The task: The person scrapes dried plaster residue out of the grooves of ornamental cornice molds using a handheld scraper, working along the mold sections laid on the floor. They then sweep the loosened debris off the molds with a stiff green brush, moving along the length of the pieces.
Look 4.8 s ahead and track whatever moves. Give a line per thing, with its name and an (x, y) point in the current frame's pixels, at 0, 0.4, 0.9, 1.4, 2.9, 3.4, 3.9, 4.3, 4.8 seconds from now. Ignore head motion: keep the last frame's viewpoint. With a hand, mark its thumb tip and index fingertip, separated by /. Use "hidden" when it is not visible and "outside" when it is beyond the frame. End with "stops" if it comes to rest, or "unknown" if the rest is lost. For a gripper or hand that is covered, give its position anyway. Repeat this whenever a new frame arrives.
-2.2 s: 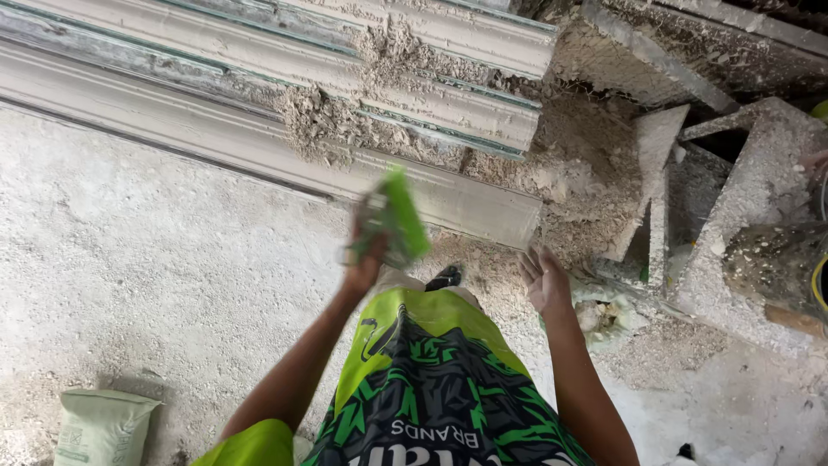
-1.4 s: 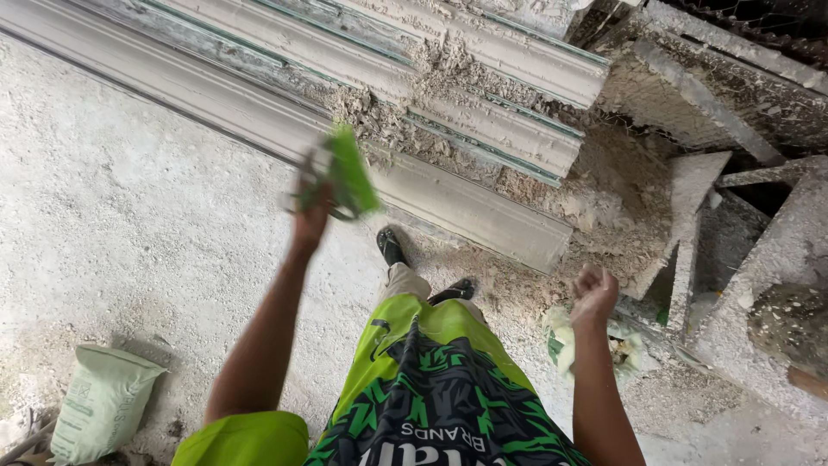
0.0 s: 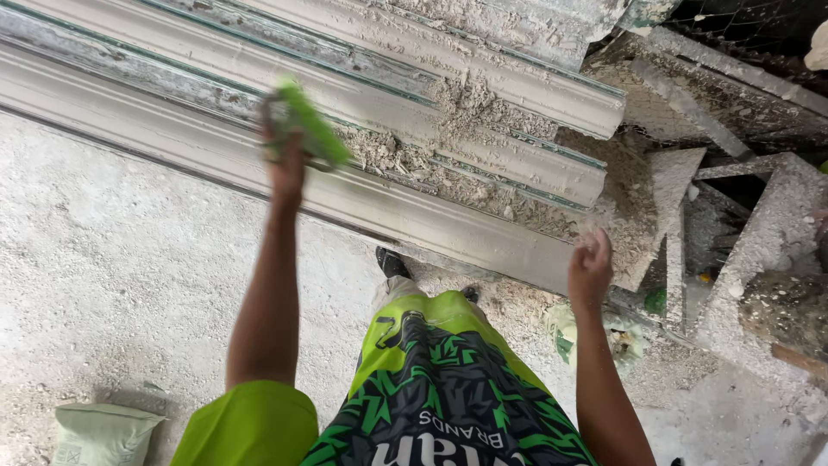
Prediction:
green hand brush: (305, 127) (517, 250) (495, 235) (414, 217) (474, 305) (297, 127) (398, 161) (529, 239) (491, 230)
left hand: (300, 126)/(272, 88) (504, 227)/(504, 195) (479, 214)/(464, 194) (424, 212)/(400, 185) (460, 295)/(458, 274) (295, 120)/(261, 89) (372, 165)/(365, 139) (516, 234)/(516, 201) (493, 215)/(488, 191)
right hand: (586, 243)/(600, 231) (623, 242)/(618, 239) (610, 252)/(592, 241) (622, 269)/(605, 261) (590, 250)/(587, 247) (547, 221)/(546, 216) (581, 212)/(565, 216) (593, 228)/(592, 232) (607, 243)/(582, 243)

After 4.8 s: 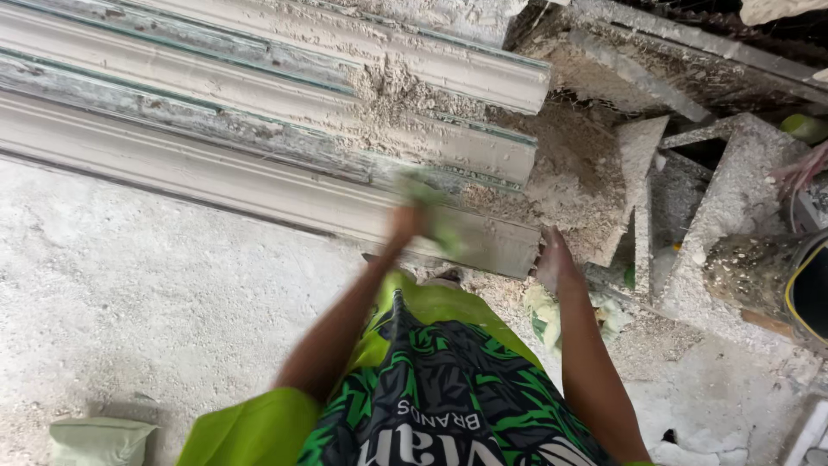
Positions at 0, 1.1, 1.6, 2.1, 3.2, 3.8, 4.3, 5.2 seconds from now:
green hand brush: (431, 215) (315, 155) (480, 205) (480, 246) (325, 74) (457, 151) (544, 165) (539, 215)
left hand: (430, 200)/(425, 177) (308, 158)/(280, 120) (464, 198)/(468, 156) (449, 222)/(454, 189) (314, 69)/(306, 38) (439, 133)/(437, 119) (549, 152)/(537, 131) (526, 221)/(532, 180)
right hand: (555, 219)/(535, 221) (547, 200)/(541, 208) (575, 178)/(557, 177) (549, 183)/(551, 177) (568, 163)/(584, 164) (562, 165)/(570, 162) (579, 164)/(564, 173) (584, 167)/(592, 165)

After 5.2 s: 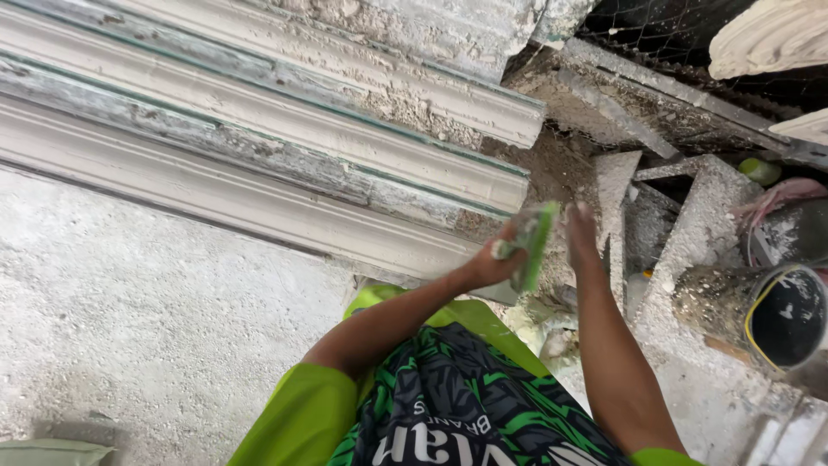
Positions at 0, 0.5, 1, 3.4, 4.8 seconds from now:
green hand brush: (532, 246) (260, 66) (391, 100) (375, 47) (514, 124)
left hand: (519, 250)/(526, 212) (278, 59)/(229, 26) (377, 100)/(373, 57) (353, 22)/(357, 10) (535, 121)/(504, 86)
right hand: (572, 201)/(578, 198) (552, 213)/(562, 195) (541, 168)/(560, 164) (573, 121)/(560, 123) (576, 118)/(575, 131)

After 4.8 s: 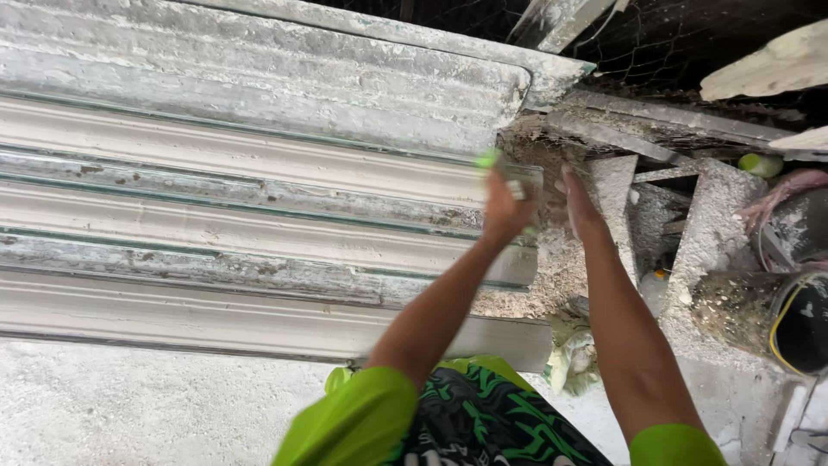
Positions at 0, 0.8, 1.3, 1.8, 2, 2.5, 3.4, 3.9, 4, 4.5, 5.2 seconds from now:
green hand brush: (508, 188) (547, 238) (467, 241) (306, 242) (457, 287) (458, 362) (145, 386) (153, 348) (98, 332) (137, 175) (219, 216)
left hand: (530, 184)/(493, 149) (539, 228)/(538, 190) (453, 235)/(421, 219) (302, 256)/(274, 216) (442, 297)/(428, 246) (436, 362)/(437, 334) (122, 401)/(111, 375) (135, 354)/(118, 324) (66, 337)/(51, 307) (138, 173)/(108, 142) (207, 203)/(205, 169)
right hand: (570, 167)/(569, 171) (563, 193)/(552, 195) (560, 244)/(552, 238) (575, 281)/(564, 286) (548, 268)/(539, 258) (523, 277)/(516, 282) (255, 329)/(243, 326) (235, 270)/(238, 253) (243, 246)/(250, 229) (290, 219)/(281, 216) (274, 185)/(287, 169)

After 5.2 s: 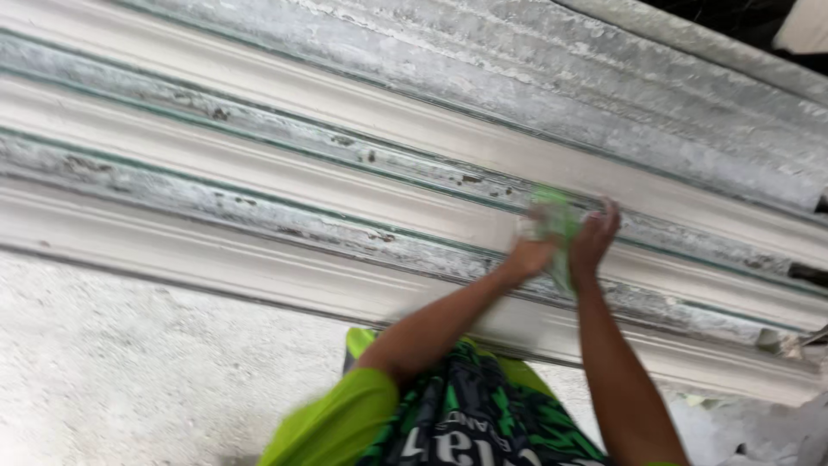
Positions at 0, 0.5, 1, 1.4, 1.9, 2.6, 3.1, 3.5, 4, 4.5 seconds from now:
green hand brush: (554, 237) (242, 61) (353, 74) (630, 201) (498, 195) (558, 211) (506, 191) (506, 181) (564, 217) (462, 176)
left hand: (546, 224)/(536, 187) (236, 53)/(203, 30) (331, 68)/(315, 57) (639, 164)/(645, 137) (486, 168)/(468, 152) (548, 207)/(539, 171) (497, 168)/(476, 140) (516, 177)/(469, 158) (562, 205)/(533, 176) (481, 191)/(450, 161)
right hand: (598, 211)/(600, 195) (601, 216)/(615, 201) (599, 219)/(615, 202) (605, 222)/(639, 206) (664, 236)/(656, 233) (653, 234)/(660, 216) (648, 235)/(657, 217) (649, 236)/(660, 220) (653, 236)/(664, 222) (663, 242)/(671, 225)

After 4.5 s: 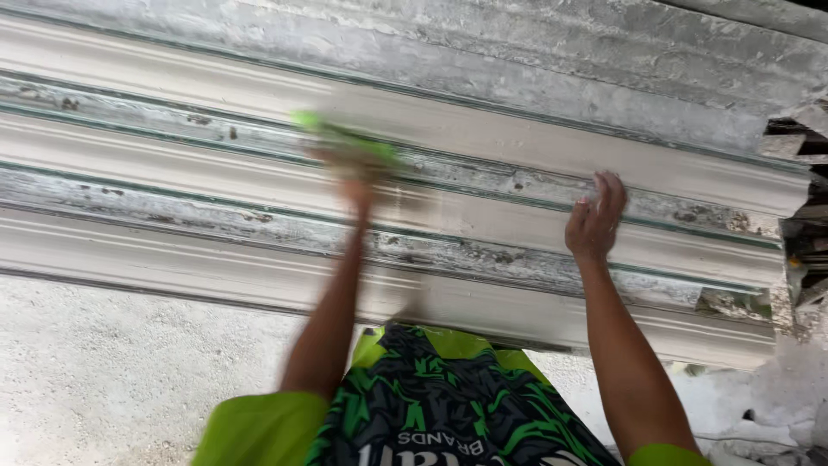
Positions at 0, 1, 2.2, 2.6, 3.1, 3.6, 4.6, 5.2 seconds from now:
green hand brush: (345, 144) (518, 216) (622, 345) (486, 316) (687, 307) (752, 312) (661, 225) (494, 137)
left hand: (368, 157)/(332, 128) (505, 230)/(487, 176) (609, 354)/(611, 302) (493, 316)/(471, 289) (663, 338)/(662, 285) (733, 310)/(742, 267) (677, 215)/(661, 189) (502, 133)/(461, 108)
right hand: (586, 197)/(596, 176) (744, 240)/(763, 221) (666, 342)/(691, 329) (739, 373)/(715, 354) (754, 324)/(734, 322) (777, 281)/(760, 265) (776, 222)/(760, 221) (748, 217)/(764, 204)

